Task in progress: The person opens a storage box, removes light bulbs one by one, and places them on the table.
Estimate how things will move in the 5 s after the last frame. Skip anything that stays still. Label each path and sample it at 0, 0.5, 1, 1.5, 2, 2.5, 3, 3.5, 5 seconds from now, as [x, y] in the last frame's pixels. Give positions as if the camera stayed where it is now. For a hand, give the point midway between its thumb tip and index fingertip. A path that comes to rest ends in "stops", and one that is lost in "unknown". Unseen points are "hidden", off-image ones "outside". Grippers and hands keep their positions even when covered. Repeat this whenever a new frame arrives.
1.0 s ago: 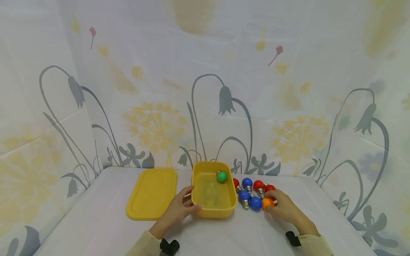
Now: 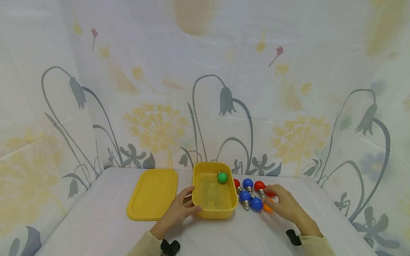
green light bulb: [222, 177] [222, 177] [222, 177] [222, 177] [222, 177] [222, 177] [220, 177] [218, 178] [215, 184]
right hand: [264, 194] [251, 186] [235, 180] [226, 177] [222, 176] [219, 177] [216, 178] [214, 179] [214, 183]

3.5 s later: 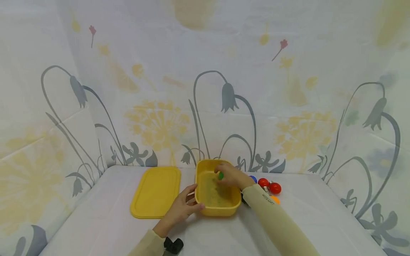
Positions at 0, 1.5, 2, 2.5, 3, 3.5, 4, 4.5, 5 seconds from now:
green light bulb: [221, 176] [218, 182] [231, 180] [252, 182] [273, 187] [282, 192] [286, 198] [285, 201] [284, 203]
right hand: [216, 177] [217, 181] [229, 180] [250, 181] [269, 186] [280, 190] [284, 196] [283, 199] [281, 201]

